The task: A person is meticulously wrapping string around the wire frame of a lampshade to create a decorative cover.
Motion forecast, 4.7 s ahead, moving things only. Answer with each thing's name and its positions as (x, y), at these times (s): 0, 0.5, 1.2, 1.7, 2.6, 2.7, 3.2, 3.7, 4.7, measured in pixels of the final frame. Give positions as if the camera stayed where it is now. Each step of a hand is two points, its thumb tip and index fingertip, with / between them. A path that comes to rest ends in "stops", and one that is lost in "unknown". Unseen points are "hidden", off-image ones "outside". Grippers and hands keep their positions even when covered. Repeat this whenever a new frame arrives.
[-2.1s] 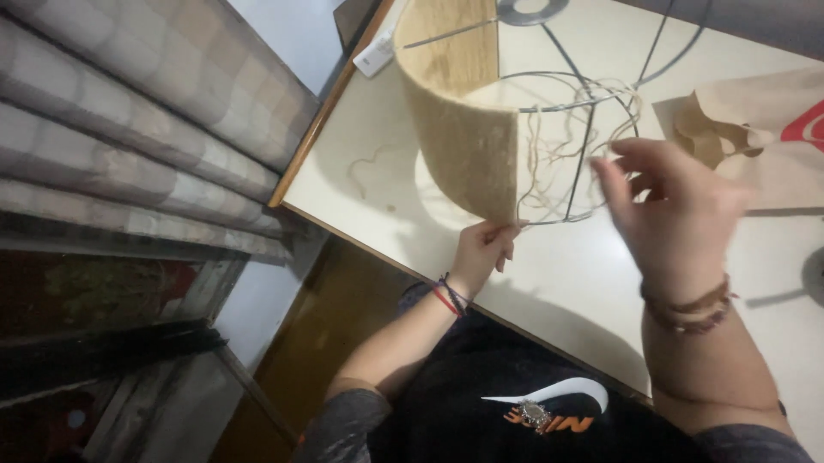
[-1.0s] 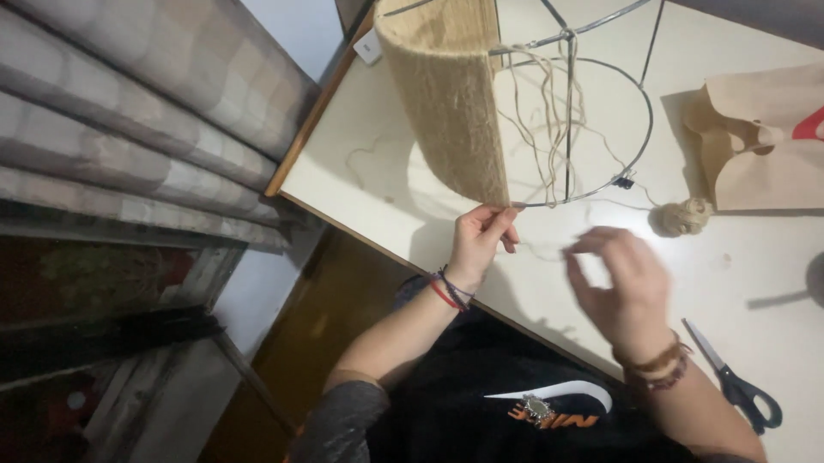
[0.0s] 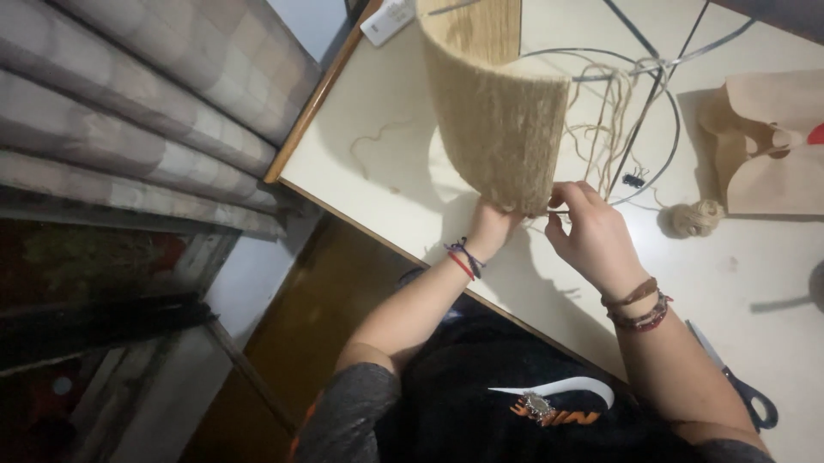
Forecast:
wire lampshade frame partly wrapped in twine: (560, 77) (566, 77) (582, 97) (581, 104) (596, 101) (589, 105) (569, 105) (575, 93) (565, 112)
black binder clip: (632, 180) (632, 180) (632, 180) (632, 180) hidden hidden hidden (634, 179) (604, 155)
left hand: (540, 203)/(535, 198) (522, 240)/(516, 234) (601, 176)/(626, 156) (578, 176)/(567, 185) (632, 159)/(619, 169) (617, 167)/(603, 176) (557, 230)/(556, 222) (569, 233)/(566, 228) (575, 197)/(572, 200)
right hand: (551, 219)/(551, 201) (559, 228)/(547, 207) (578, 213)/(560, 191) (572, 227)/(583, 155) (620, 175)/(632, 161) (621, 169)/(628, 166) (599, 202)/(615, 195) (650, 182)/(663, 166) (622, 156)/(626, 164)

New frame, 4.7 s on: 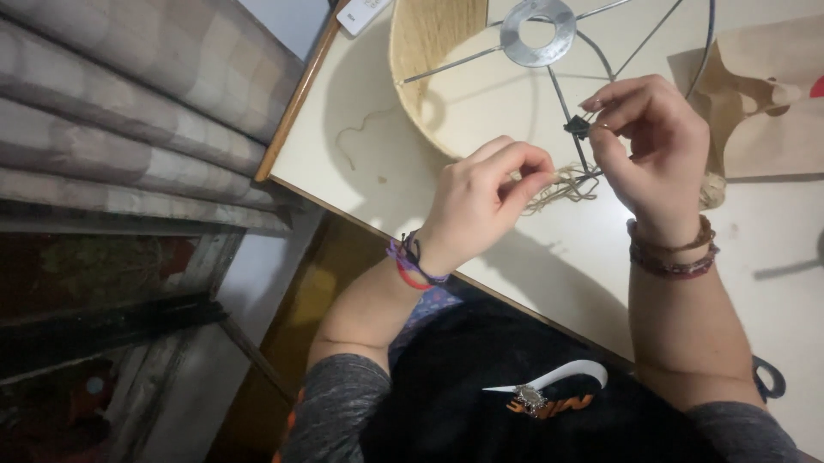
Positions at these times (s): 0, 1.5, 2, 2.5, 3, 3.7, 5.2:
wire lampshade frame partly wrapped in twine: (530, 84) (516, 84) (522, 77) (534, 60) (566, 73) stops
ball of beige twine: (711, 190) (711, 190) (711, 190) (640, 193) (596, 182) (559, 109) (562, 238)
black binder clip: (578, 126) (515, 188) (515, 187) (496, 133) (483, 154) hidden (493, 140)
left hand: (547, 171)/(545, 175) (515, 209)/(529, 193) (508, 206)/(502, 186) (505, 141)/(490, 131) (489, 160)/(486, 147) (581, 122)/(555, 71) (569, 251)/(562, 208)
right hand: (599, 125)/(603, 133) (525, 186)/(522, 181) (733, 167)/(751, 146) (616, 205)/(669, 166) (592, 181)/(592, 146) (549, 140)/(560, 95) (572, 260)/(579, 214)

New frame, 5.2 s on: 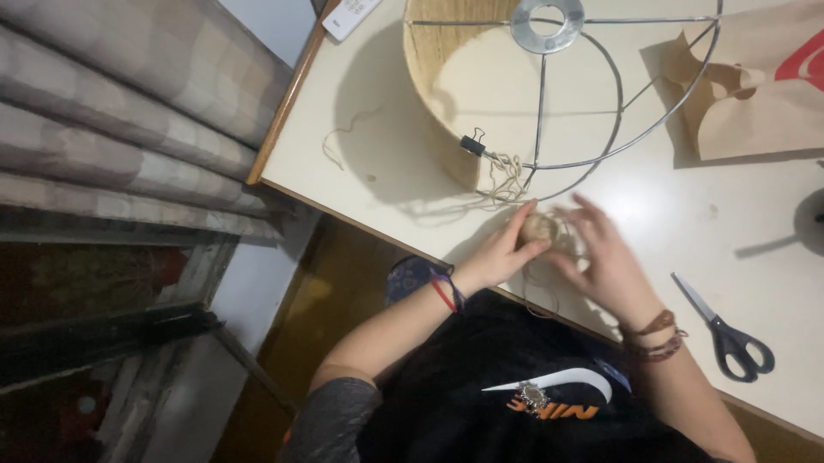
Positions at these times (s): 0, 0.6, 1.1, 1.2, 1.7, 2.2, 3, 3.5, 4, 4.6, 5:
wire lampshade frame partly wrapped in twine: (541, 75) (535, 64) (522, 34) (523, 35) (514, 63) (522, 69) (521, 74) (521, 74) (521, 74) (521, 74) (524, 60)
ball of beige twine: (539, 230) (549, 233) (534, 163) (525, 128) (517, 103) (507, 94) (489, 80) (542, 256) (489, 226) (545, 220) (525, 216)
black binder clip: (472, 145) (472, 145) (413, 43) (413, 54) (427, 127) (445, 144) (445, 144) (445, 144) (445, 144) (445, 144) (433, 91)
left hand: (549, 245)/(541, 205) (533, 185)/(530, 183) (506, 128)/(506, 140) (503, 140)/(499, 151) (496, 183)/(492, 184) (497, 198)/(496, 194) (494, 89)/(488, 61) (545, 257)/(557, 230) (493, 211)/(498, 210) (506, 218)/(501, 217) (509, 164)/(509, 167)
right hand: (553, 254)/(557, 208) (522, 269)/(521, 231) (504, 205)/(504, 173) (498, 171)/(501, 136) (546, 240)/(539, 210) (513, 130)/(504, 95) (485, 126)/(480, 68) (552, 189)/(489, 215) (621, 208)/(617, 211) (549, 247)/(528, 227) (517, 249)/(502, 228)

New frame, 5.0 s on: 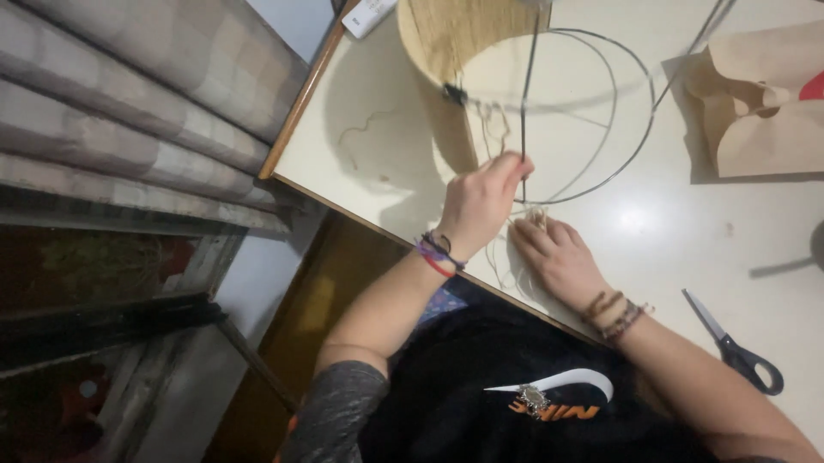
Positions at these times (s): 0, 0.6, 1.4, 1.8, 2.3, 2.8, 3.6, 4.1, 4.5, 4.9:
ball of beige twine: (537, 223) (536, 110) (520, 133) (525, 98) (580, 252) (557, 251) (541, 173) (531, 121) (531, 121) (513, 110)
black binder clip: (455, 94) (448, 103) (472, 139) (472, 139) (472, 139) (472, 139) (469, 92) (451, 112) (466, 143) (466, 143)
left hand: (526, 171)/(526, 173) (517, 177)/(513, 164) (465, 164)/(462, 163) (538, 128)/(529, 86) (592, 266)/(612, 233) (556, 296)/(572, 232) (545, 158)/(549, 156) (523, 172)/(520, 180) (523, 191)/(526, 189) (475, 121)/(468, 106)
right hand: (527, 255)/(513, 233) (522, 177)/(537, 127) (516, 136)/(519, 130) (519, 123)/(513, 94) (591, 196)/(568, 186) (536, 264)/(540, 231) (496, 236)/(483, 221) (522, 240)/(517, 199) (526, 156)/(550, 87) (508, 135)/(506, 94)

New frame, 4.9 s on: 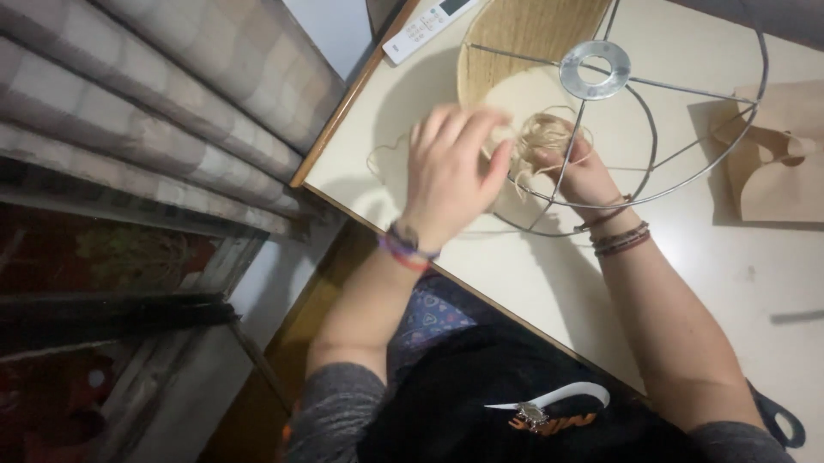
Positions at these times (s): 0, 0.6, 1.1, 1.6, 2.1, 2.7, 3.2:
ball of beige twine: (543, 139) (570, 130) (537, 282) (546, 270) (554, 267) (540, 280) (534, 278)
left hand: (511, 146)/(505, 132) (569, 160)/(583, 103) (531, 306)/(547, 262) (551, 291)/(548, 232) (563, 282)/(539, 268) (571, 302)/(567, 243) (558, 301)/(543, 271)
right hand: (535, 162)/(536, 124) (563, 186)/(573, 141) (567, 260)/(548, 240) (561, 293)/(570, 275) (567, 283)/(573, 275) (545, 289)/(558, 276) (546, 288)/(559, 285)

